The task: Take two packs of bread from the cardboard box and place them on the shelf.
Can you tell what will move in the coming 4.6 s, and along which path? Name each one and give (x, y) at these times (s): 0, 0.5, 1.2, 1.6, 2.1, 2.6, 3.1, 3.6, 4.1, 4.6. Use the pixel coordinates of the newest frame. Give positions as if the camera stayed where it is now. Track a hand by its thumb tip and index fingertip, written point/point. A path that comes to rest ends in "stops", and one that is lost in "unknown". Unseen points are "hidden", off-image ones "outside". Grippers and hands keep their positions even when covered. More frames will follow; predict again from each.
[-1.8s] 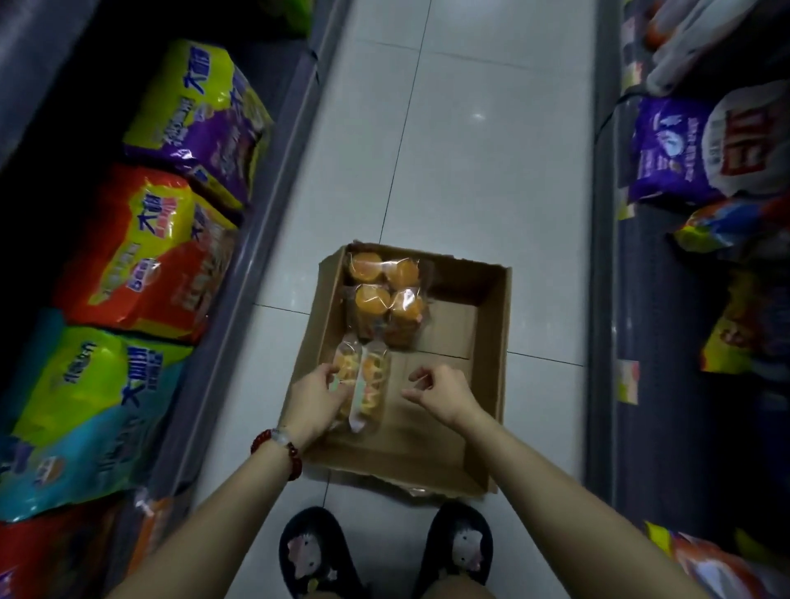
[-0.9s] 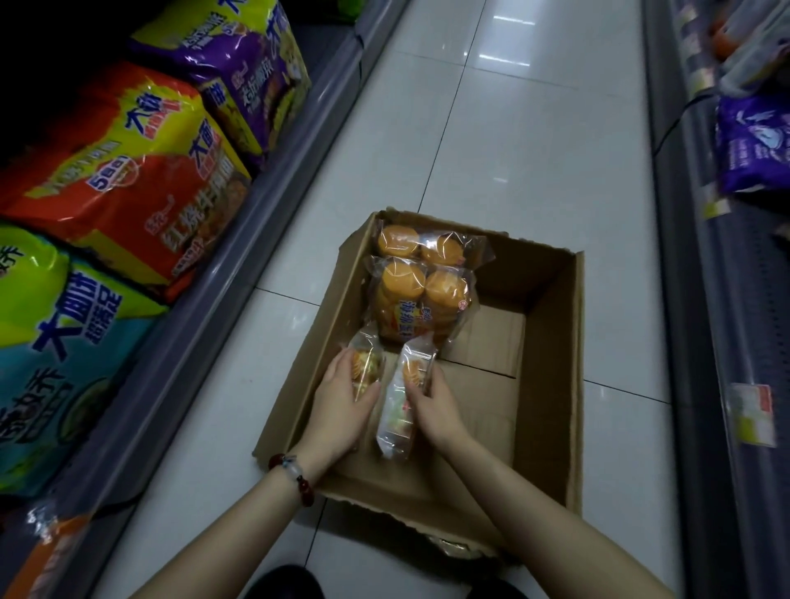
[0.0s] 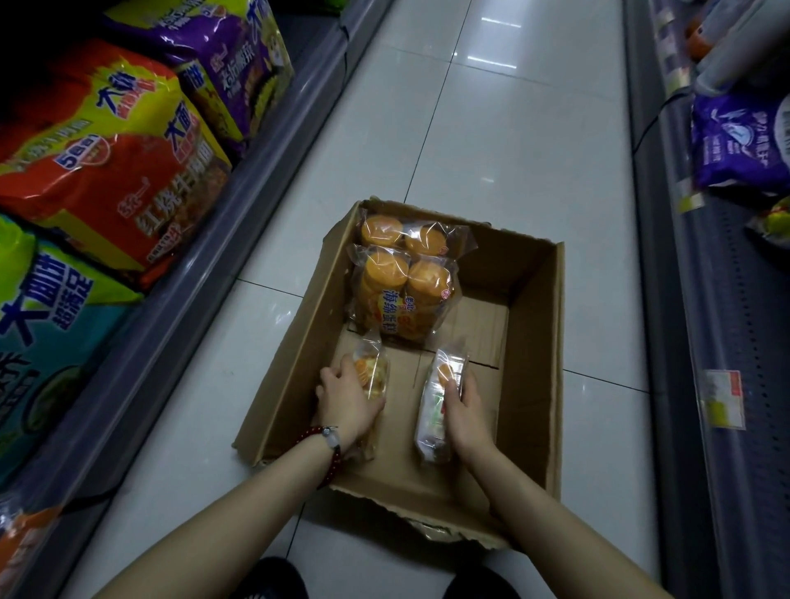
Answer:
long bread in clear wrapper: (368, 385) (392, 354) hidden hidden hidden hidden hidden hidden hidden hidden
long bread in clear wrapper: (439, 403) (463, 376) hidden hidden hidden hidden hidden hidden hidden hidden
left hand: (387, 397)/(352, 353) (412, 354)/(383, 313) unknown
right hand: (445, 375)/(451, 360) (477, 348)/(471, 326) unknown

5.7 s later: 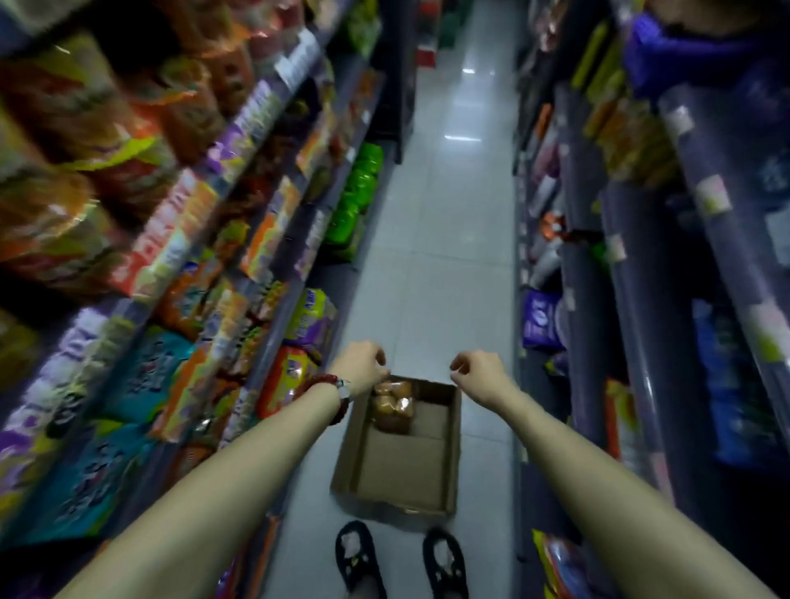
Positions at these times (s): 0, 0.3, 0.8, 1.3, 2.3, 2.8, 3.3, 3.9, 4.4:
clear bag of round sponge cakes: (394, 413) (394, 413) (394, 413) (395, 419) (425, 427) stops
left hand: (389, 366)/(381, 363) (395, 396)/(392, 396) (392, 401)/(392, 397) (388, 397)/(388, 394) (398, 402)/(389, 378) (404, 396)/(396, 385) (403, 412)/(395, 389) (405, 416)/(393, 394) (400, 403)/(394, 393)
right hand: (452, 375)/(451, 373) (453, 409)/(456, 407) (407, 420)/(418, 401) (396, 426)/(408, 408) (429, 433)/(444, 419) (428, 433)/(444, 418) (427, 432)/(443, 419) (428, 430)/(444, 418) (431, 423)/(444, 413)

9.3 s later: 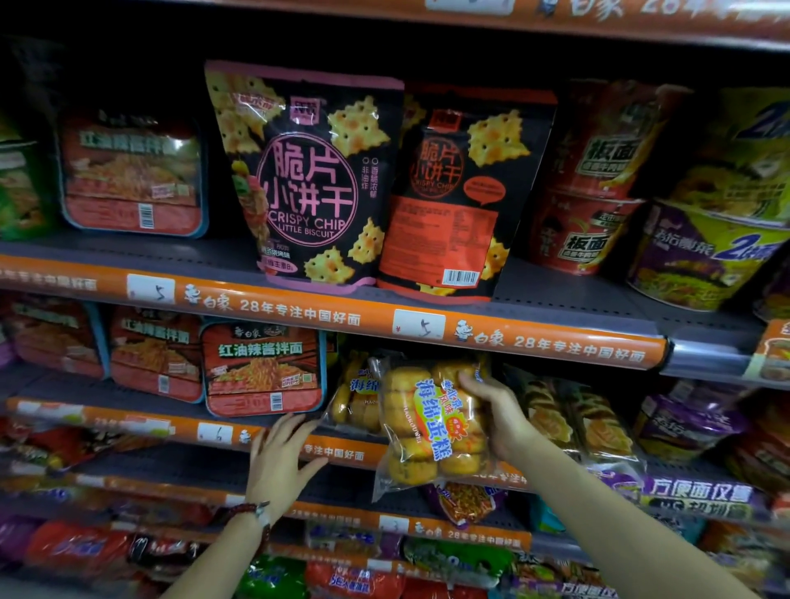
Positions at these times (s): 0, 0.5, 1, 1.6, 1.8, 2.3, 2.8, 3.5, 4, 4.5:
clear bag of round sponge cakes: (359, 396) (359, 396) (359, 396) (359, 396) (359, 396) (359, 396) (361, 419) (474, 421) (490, 433) (440, 450)
clear bag of round sponge cakes: (433, 421) (414, 396) (393, 400) (390, 386) (386, 382) (373, 365) (372, 371) (486, 378) (506, 382) (419, 405)
left hand: (323, 462)/(316, 427) (327, 454)/(317, 431) (318, 471)/(315, 435) (320, 442)/(314, 435) (325, 447)/(316, 439) (324, 462)/(317, 431) (343, 372)/(337, 350) (435, 381)/(425, 366) (450, 392)/(436, 373) (414, 406)/(426, 407)
right hand: (451, 382)/(447, 382) (443, 367)/(446, 376) (427, 385)/(460, 384) (414, 392)/(444, 364) (408, 374)/(440, 356) (399, 369)/(428, 351) (403, 401)/(427, 376) (494, 401)/(512, 382) (512, 408)/(529, 392) (499, 358)/(500, 364)

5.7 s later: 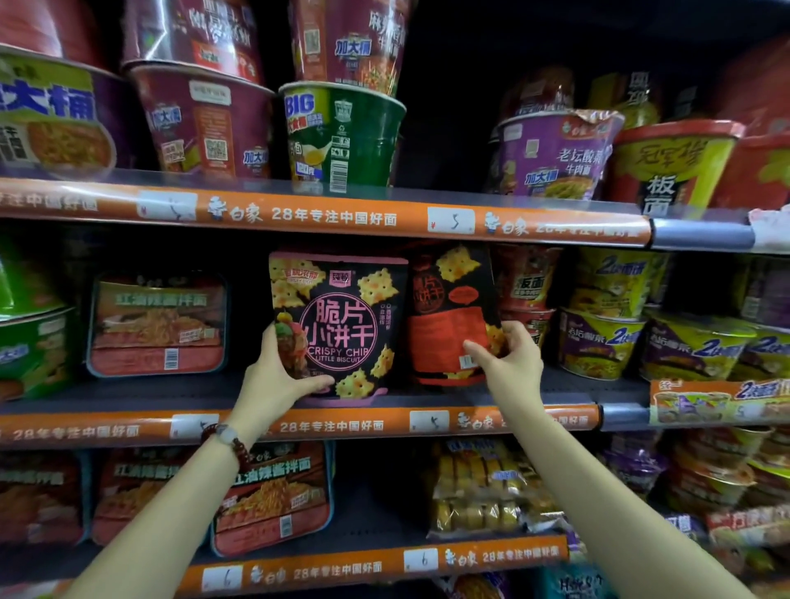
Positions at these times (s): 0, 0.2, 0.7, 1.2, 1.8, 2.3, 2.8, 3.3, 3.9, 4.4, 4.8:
black and red biscuit bag: (452, 315) (458, 326) (468, 335) (453, 335) (424, 326) (424, 328) (455, 322) (459, 323) (461, 323) (454, 328) (456, 328)
right hand: (463, 343)/(484, 335) (470, 356)/(489, 352) (461, 363)/(484, 338) (480, 345)/(461, 348) (384, 368)/(443, 321) (395, 351)/(452, 316) (433, 345)/(494, 328) (458, 338)/(504, 318) (455, 346)/(507, 322) (446, 366)/(492, 323) (457, 371)/(483, 324)

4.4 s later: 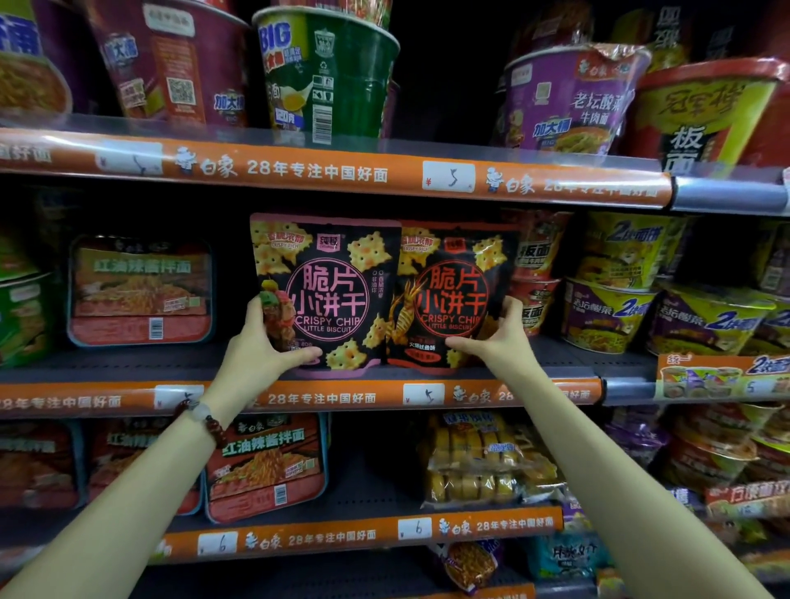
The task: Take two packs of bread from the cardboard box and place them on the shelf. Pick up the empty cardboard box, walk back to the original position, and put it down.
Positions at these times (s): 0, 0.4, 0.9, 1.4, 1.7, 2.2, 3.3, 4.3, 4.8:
black and pink biscuit bag: (326, 295) (318, 295) (314, 293) (310, 295) (313, 295) (307, 294) hidden hidden hidden
left hand: (322, 349)/(270, 290) (315, 351)/(264, 290) (318, 347)/(272, 294) (311, 351)/(262, 291) (312, 352)/(264, 295) (317, 378)/(286, 336) outside outside outside
right hand: (443, 337)/(493, 293) (454, 343)/(484, 293) (448, 343)/(474, 303) (455, 344)/(489, 304) (453, 342)/(488, 307) (488, 372)/(499, 352) outside outside outside

